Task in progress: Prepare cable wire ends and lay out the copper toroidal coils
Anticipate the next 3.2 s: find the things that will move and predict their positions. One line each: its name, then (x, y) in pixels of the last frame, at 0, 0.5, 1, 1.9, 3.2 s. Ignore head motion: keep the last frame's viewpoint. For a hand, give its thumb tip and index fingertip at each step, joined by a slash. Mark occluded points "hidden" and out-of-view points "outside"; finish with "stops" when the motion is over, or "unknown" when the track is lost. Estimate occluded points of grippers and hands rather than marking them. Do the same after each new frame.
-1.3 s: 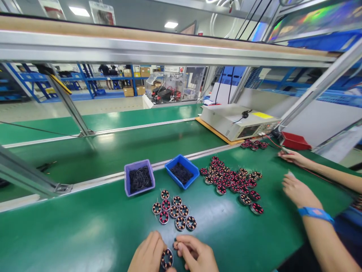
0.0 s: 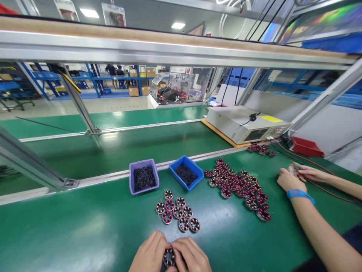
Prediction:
copper toroidal coil: (169, 257) (159, 252) (167, 234) (175, 242) hidden
red and copper toroidal coil: (167, 217) (167, 217) (166, 228) (165, 251) (166, 248)
left hand: (175, 260)/(168, 249) (154, 255)/(159, 242) (167, 232)/(167, 235) (157, 251)/(171, 248) (156, 253)/(170, 250)
right hand: (178, 246)/(169, 247) (192, 189)/(185, 185) (180, 173)/(182, 171) (176, 237)/(174, 234) (173, 241)/(170, 243)

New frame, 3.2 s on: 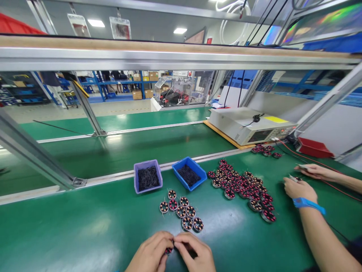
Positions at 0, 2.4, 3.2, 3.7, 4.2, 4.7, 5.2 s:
copper toroidal coil: (164, 207) (168, 255) (171, 255) hidden hidden hidden hidden
copper toroidal coil: (187, 224) (187, 224) (187, 224) (187, 224) (187, 224) (186, 228) (181, 255)
left hand: (160, 251)/(173, 248) (171, 260)/(173, 250) (166, 261)/(173, 248) unknown
right hand: (177, 239)/(174, 242) (186, 240)/(182, 235) (178, 243)/(175, 247) (176, 250)/(173, 244) (188, 172)/(189, 170) (184, 172)/(186, 170) (197, 192)/(191, 192)

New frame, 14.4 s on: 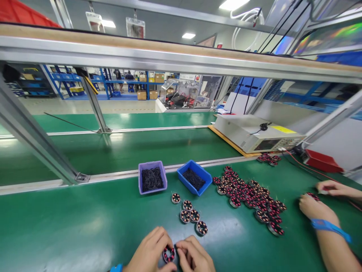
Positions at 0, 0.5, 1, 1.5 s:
red and copper toroidal coil: (169, 254) (168, 253) (161, 247) hidden
copper toroidal coil: (185, 216) (185, 216) (185, 216) (178, 242)
left hand: (171, 262)/(169, 249) (166, 264)/(169, 249) (160, 249)/(168, 237) (175, 243)/(179, 245)

